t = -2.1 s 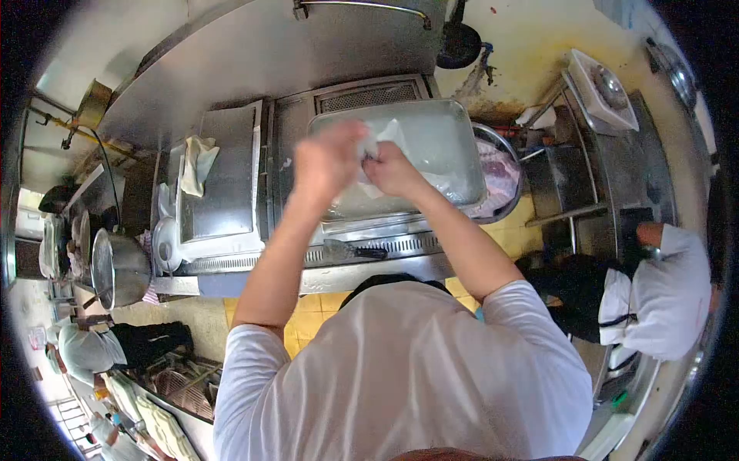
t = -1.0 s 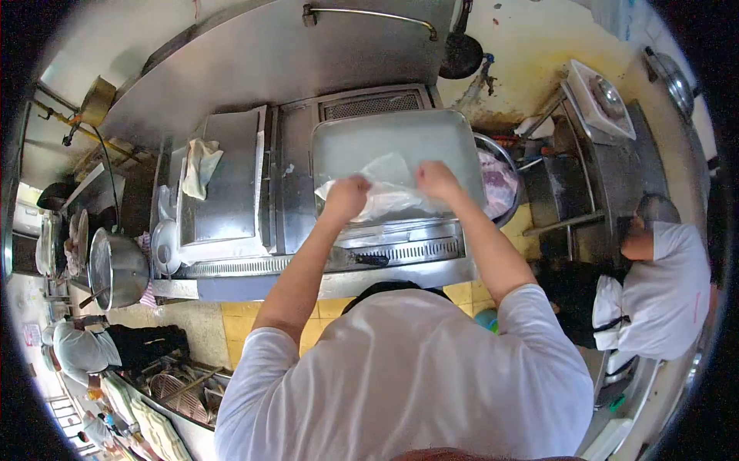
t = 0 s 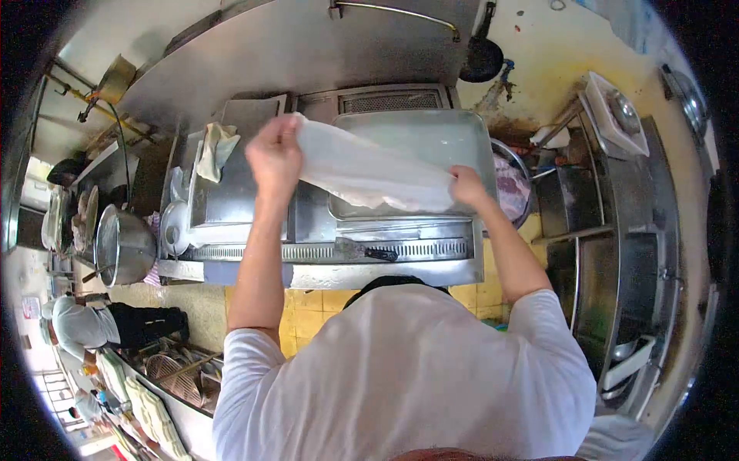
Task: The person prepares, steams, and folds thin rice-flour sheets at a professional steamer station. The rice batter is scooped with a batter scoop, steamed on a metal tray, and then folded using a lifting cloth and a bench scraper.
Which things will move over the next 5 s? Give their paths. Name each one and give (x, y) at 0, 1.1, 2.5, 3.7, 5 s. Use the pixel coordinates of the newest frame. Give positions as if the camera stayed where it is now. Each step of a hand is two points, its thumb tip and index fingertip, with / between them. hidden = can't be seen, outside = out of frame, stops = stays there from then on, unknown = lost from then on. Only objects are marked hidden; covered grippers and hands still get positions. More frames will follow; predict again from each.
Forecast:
white lifting cloth: (372, 171) (387, 183) (384, 173) (382, 189) (384, 162)
left hand: (293, 125)/(297, 122) (289, 149)/(287, 148) (353, 128)/(360, 120) (307, 149)/(307, 151) (372, 101)/(371, 97)
right hand: (446, 177)/(441, 171) (486, 181)/(482, 176) (420, 180)/(418, 180) (456, 192)/(453, 191) (414, 157)/(405, 150)

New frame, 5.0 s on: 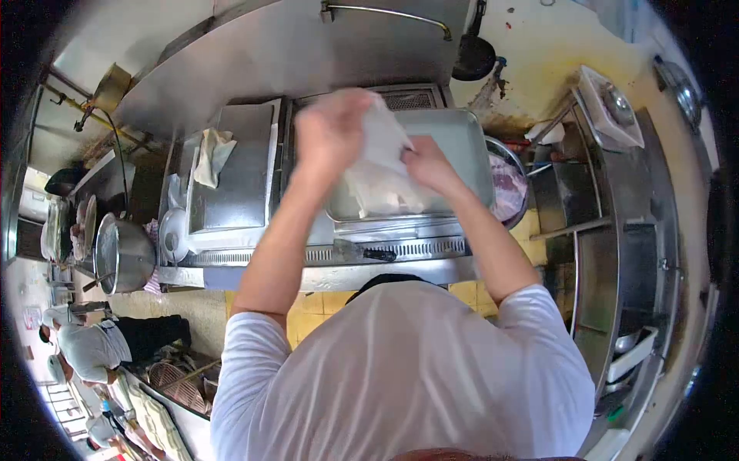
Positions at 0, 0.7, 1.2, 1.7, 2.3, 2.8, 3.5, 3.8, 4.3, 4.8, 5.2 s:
white lifting cloth: (379, 161) (397, 187) (398, 190) (394, 199) (355, 177) (404, 193) (434, 169) (419, 160) (412, 156) (412, 157) (403, 159)
left hand: (365, 101)/(364, 98) (382, 153)/(383, 148) (373, 157)/(373, 153) (371, 163)/(377, 160) (299, 142)/(303, 139) (380, 162)/(372, 179) (404, 195)/(399, 201) (317, 156)/(296, 165) (315, 114)/(322, 121) (356, 197)/(360, 186) (348, 218)/(348, 216)
right hand: (409, 156)/(399, 150) (402, 149)/(397, 146) (408, 160)/(402, 157) (386, 165)/(378, 162) (394, 190)/(390, 188) (419, 139)/(417, 135) (455, 130)/(457, 133) (563, 102)/(563, 103) (495, 105)/(493, 105) (462, 190)/(459, 184) (451, 204)/(452, 201)

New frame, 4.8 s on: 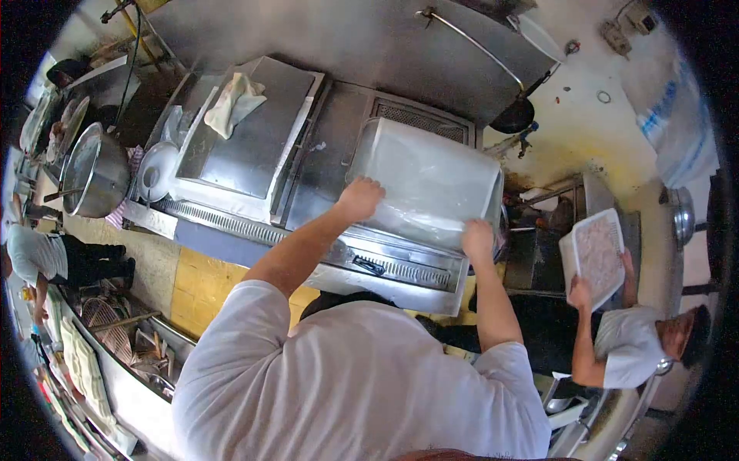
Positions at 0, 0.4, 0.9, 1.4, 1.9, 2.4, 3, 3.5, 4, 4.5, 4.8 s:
left hand: (371, 204)/(378, 195) (359, 223)/(360, 221) (325, 294)/(325, 290) (267, 320)/(266, 314) (199, 371)/(198, 366) (188, 402)/(189, 400) (196, 451)/(201, 452) outside outside stops
right hand: (470, 233)/(468, 226) (459, 244)/(460, 241) (381, 248)/(381, 227) (365, 245)/(364, 231) (201, 316)/(192, 305) (160, 350)/(156, 347) (141, 386)/(140, 386) (154, 406)/(152, 404) (151, 408)/(150, 406) (140, 404)/(139, 402) (145, 434)/(145, 433)

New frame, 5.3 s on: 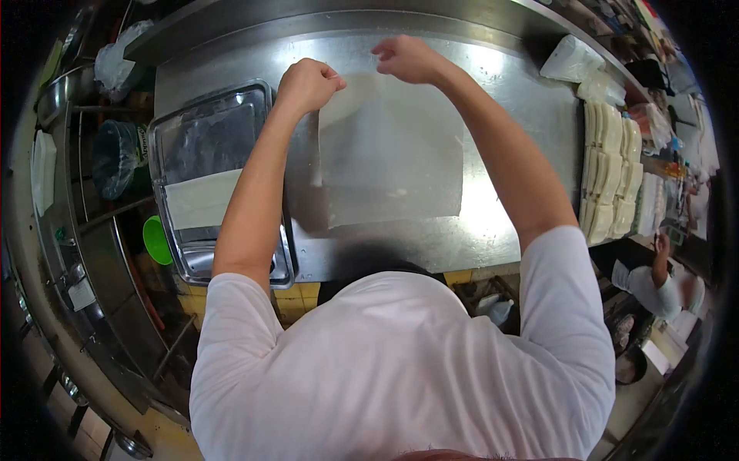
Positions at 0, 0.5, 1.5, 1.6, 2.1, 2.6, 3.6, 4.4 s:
thin steamed rice sheet: (389, 150) (391, 148) (391, 152) (392, 157) (390, 170) stops
left hand: (342, 84)/(332, 82) (334, 80)/(325, 79) (334, 89)/(327, 87) (330, 95)/(324, 93) (321, 201)/(319, 195) (292, 198)/(288, 191) (340, 141)/(332, 136) (338, 140)/(332, 134)
right hand: (385, 62)/(380, 50) (439, 88)/(430, 87) (473, 99)/(473, 97) (479, 108)/(478, 106) (464, 180)/(457, 173) (438, 155)/(459, 131) (416, 129)/(429, 111) (467, 142)/(465, 141)

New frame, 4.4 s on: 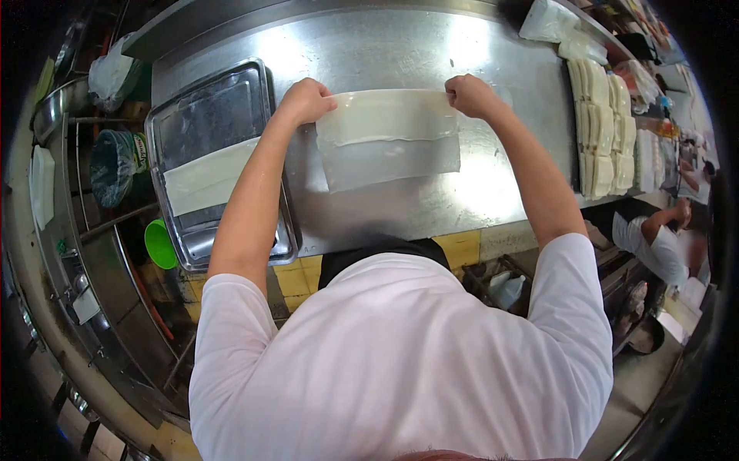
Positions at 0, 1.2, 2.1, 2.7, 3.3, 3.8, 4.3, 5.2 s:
thin steamed rice sheet: (388, 134) (392, 184) (393, 180) (443, 194) (504, 198) (265, 226) (211, 188) (211, 180)
left hand: (331, 105)/(326, 102) (323, 201)/(319, 193) (339, 179)/(334, 183) (409, 167)/(389, 171) (607, 267)/(588, 255) (183, 218)/(185, 218) (154, 190)/(159, 190) (168, 191)/(161, 187)
right hand: (457, 97)/(454, 97) (425, 163)/(417, 153) (400, 181)/(401, 171) (489, 243)/(488, 237) (491, 207)/(481, 190) (334, 220)/(327, 210) (249, 171)/(247, 162) (253, 163)/(258, 146)

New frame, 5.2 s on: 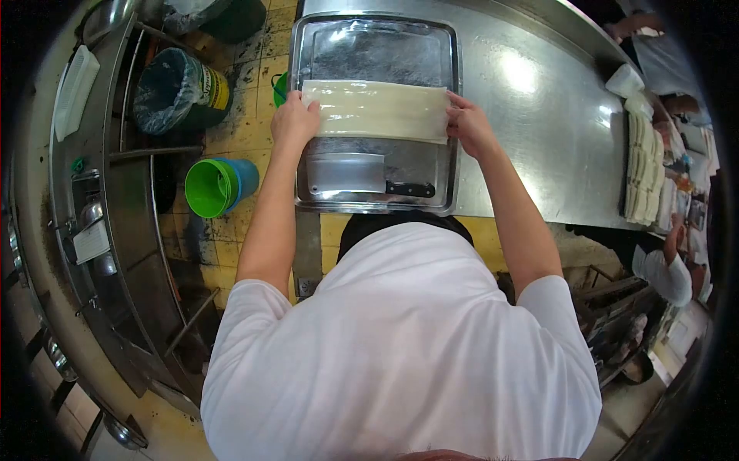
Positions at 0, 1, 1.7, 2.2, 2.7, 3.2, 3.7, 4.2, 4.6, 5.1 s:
left hand: (316, 102)/(299, 97) (440, 170)/(435, 148) (519, 325)/(524, 314) (524, 355)/(526, 352) (487, 369)/(486, 367) (453, 378)/(454, 374) (436, 395)/(433, 389) (446, 377)/(467, 382) (447, 377)/(468, 381) (477, 354)/(486, 350)
right hand: (446, 109)/(442, 97) (502, 248)/(503, 239) (503, 349)/(504, 344) (465, 375)/(464, 372) (417, 399)/(415, 397) (366, 417)/(365, 415) (413, 428)/(416, 423) (418, 385)/(428, 388) (364, 422)/(362, 419) (422, 414)/(424, 413)

